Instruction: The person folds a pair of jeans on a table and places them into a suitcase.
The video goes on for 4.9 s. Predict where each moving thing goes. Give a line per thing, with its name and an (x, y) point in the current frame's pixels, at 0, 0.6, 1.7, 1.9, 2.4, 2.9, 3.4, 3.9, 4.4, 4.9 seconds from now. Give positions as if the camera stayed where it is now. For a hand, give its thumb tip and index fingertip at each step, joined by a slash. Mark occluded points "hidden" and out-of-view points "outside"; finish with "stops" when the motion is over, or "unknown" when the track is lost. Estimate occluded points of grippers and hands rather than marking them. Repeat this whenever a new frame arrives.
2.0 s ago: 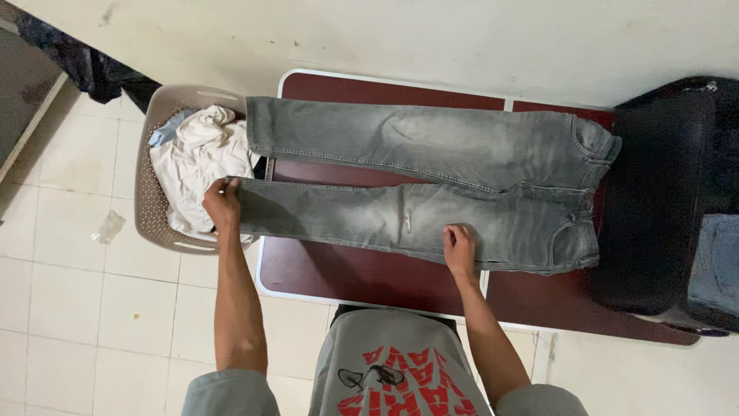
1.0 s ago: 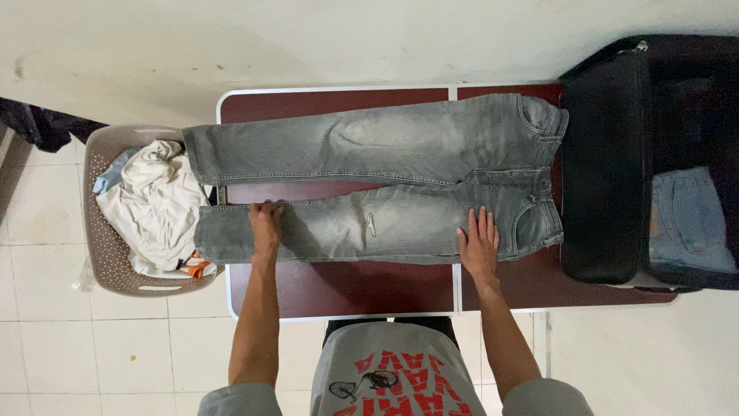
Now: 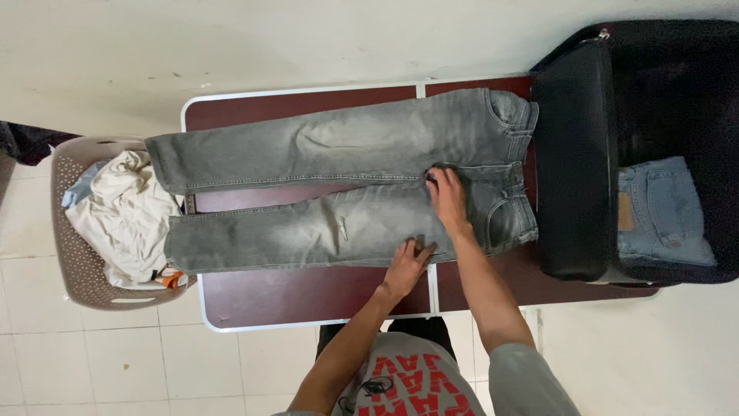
grey jeans: (365, 187) (375, 186) (378, 187) (378, 187) (378, 187) (381, 189) stops
left hand: (424, 267)/(433, 246) (438, 271)/(440, 253) (321, 222)/(311, 208) (312, 220)/(296, 206) (297, 225)/(277, 211) (203, 242)/(165, 244) (195, 246)/(194, 252) (191, 244)/(187, 247) (303, 215)/(298, 208) (299, 210)/(295, 207)
right hand: (429, 183)/(433, 172) (433, 164)/(434, 157) (429, 212)/(434, 192) (428, 213)/(434, 192) stops

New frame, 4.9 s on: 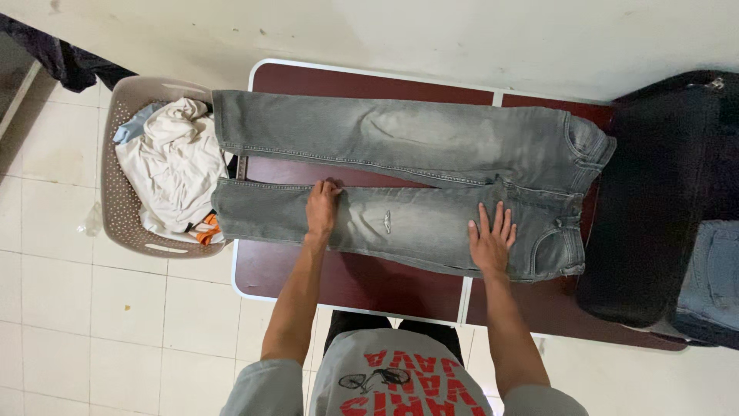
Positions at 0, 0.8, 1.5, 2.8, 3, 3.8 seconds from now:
left hand: (337, 192)/(333, 188) (342, 215)/(329, 198) (387, 153)/(373, 132) (380, 124)/(360, 107) (392, 129)/(355, 95) (352, 193)/(353, 187)
right hand: (471, 224)/(481, 206) (476, 223)/(490, 206) (456, 173)/(466, 155) (465, 132)/(479, 111) (460, 134)/(481, 109) (496, 198)/(498, 191)

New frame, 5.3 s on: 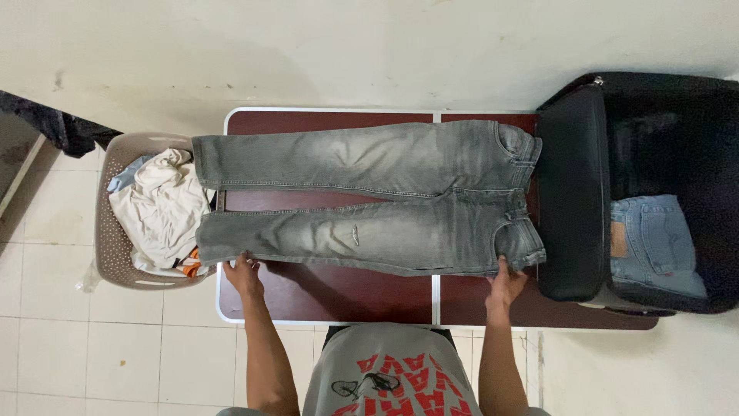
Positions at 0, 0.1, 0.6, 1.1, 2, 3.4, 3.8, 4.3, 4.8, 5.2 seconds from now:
grey jeans: (381, 200) (382, 202) (385, 206) (382, 184) (369, 174) (363, 175) (369, 188) (365, 202) (367, 207) (365, 209)
left hand: (246, 252)/(231, 247) (240, 250)/(223, 247) (237, 263)/(224, 260) (218, 192)/(205, 186) (236, 145)/(216, 144) (245, 184)/(243, 184) (241, 197)/(238, 192) (241, 206)/(217, 215) (229, 203)/(217, 214) (209, 209)/(203, 211)
right hand: (500, 256)/(516, 261) (507, 255)/(520, 261) (516, 265)/(529, 272) (533, 199)/(549, 211) (498, 134)/(520, 136) (504, 196)/(505, 202) (512, 211)/(521, 219) (502, 233)/(526, 236) (387, 188)/(385, 174) (381, 180)/(383, 178)

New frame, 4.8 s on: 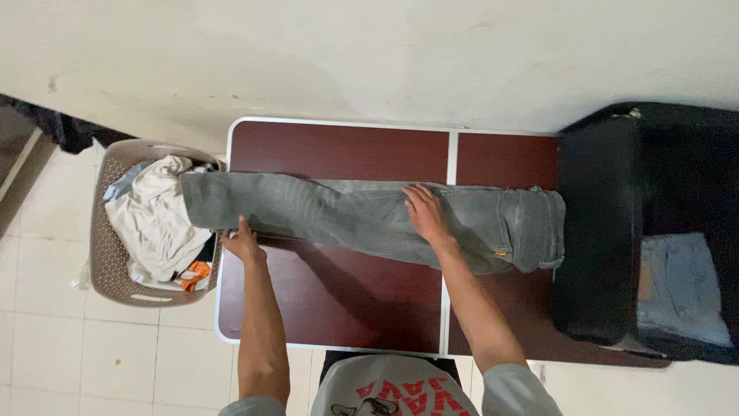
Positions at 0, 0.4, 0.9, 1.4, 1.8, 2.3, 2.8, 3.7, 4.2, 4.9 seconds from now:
left hand: (241, 214)/(228, 224) (220, 221)/(213, 222) (197, 224)/(191, 223) (183, 221)/(176, 223) (186, 200)/(169, 208) (180, 203)/(167, 197) (189, 217)/(176, 219) (358, 229)/(346, 215) (399, 236)/(367, 210) (398, 230)/(373, 209)
right hand: (405, 202)/(403, 187) (398, 194)/(400, 192) (398, 188)/(402, 187) (401, 185)/(408, 187) (399, 192)/(406, 191) (400, 193)/(410, 191) (407, 196)/(421, 192) (518, 219)/(529, 207) (508, 211)/(534, 194) (529, 218)/(542, 206)

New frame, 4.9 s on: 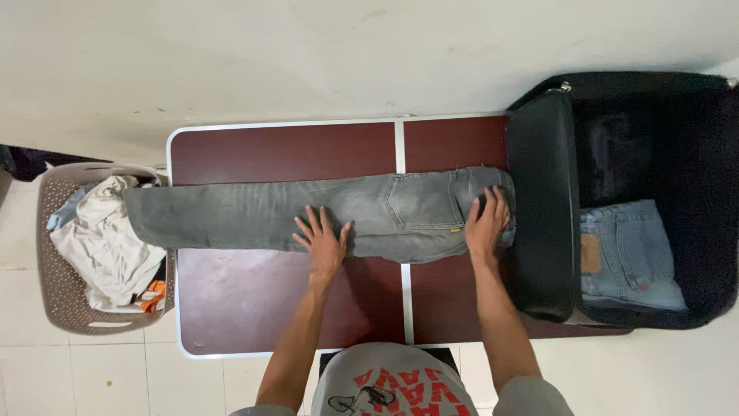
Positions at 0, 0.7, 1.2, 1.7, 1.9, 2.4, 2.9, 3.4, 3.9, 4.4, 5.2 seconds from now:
left hand: (350, 226)/(324, 208) (384, 202)/(376, 184) (354, 248)/(357, 263) (370, 250)/(371, 256) (370, 249)/(371, 257) (378, 251)/(377, 248) (387, 252)/(387, 243) (389, 260)/(388, 250) (393, 262)/(393, 255) (391, 277)/(389, 266) (360, 248)/(361, 255)
right hand: (476, 201)/(488, 188) (453, 239)/(469, 224) (409, 265)/(413, 265) (387, 255)/(389, 249) (395, 245)/(397, 244) (423, 248)/(427, 253) (395, 256)/(402, 248) (402, 243)/(405, 241) (403, 251)/(406, 249) (398, 268)/(402, 262) (394, 274)/(389, 264)

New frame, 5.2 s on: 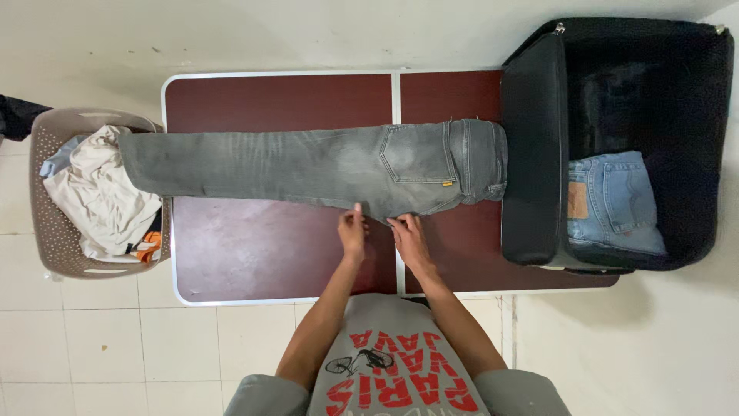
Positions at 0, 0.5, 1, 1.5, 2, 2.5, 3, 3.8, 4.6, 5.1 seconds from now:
left hand: (359, 207)/(360, 215) (335, 200)/(335, 209) (321, 195)/(313, 201) (403, 209)/(390, 193) (399, 226)/(402, 221) (403, 225)/(403, 222) (402, 229)/(403, 224) (399, 232)/(399, 228) (248, 196)/(239, 206) (164, 194)/(156, 201)
right hand: (394, 231)/(389, 221) (395, 231)/(390, 221) (403, 222)/(402, 214) (482, 192)/(485, 192) (484, 185)/(484, 186) (491, 189)/(484, 190) (476, 192)/(477, 192) (496, 180)/(497, 178) (497, 182)/(495, 182) (498, 181)/(501, 187)

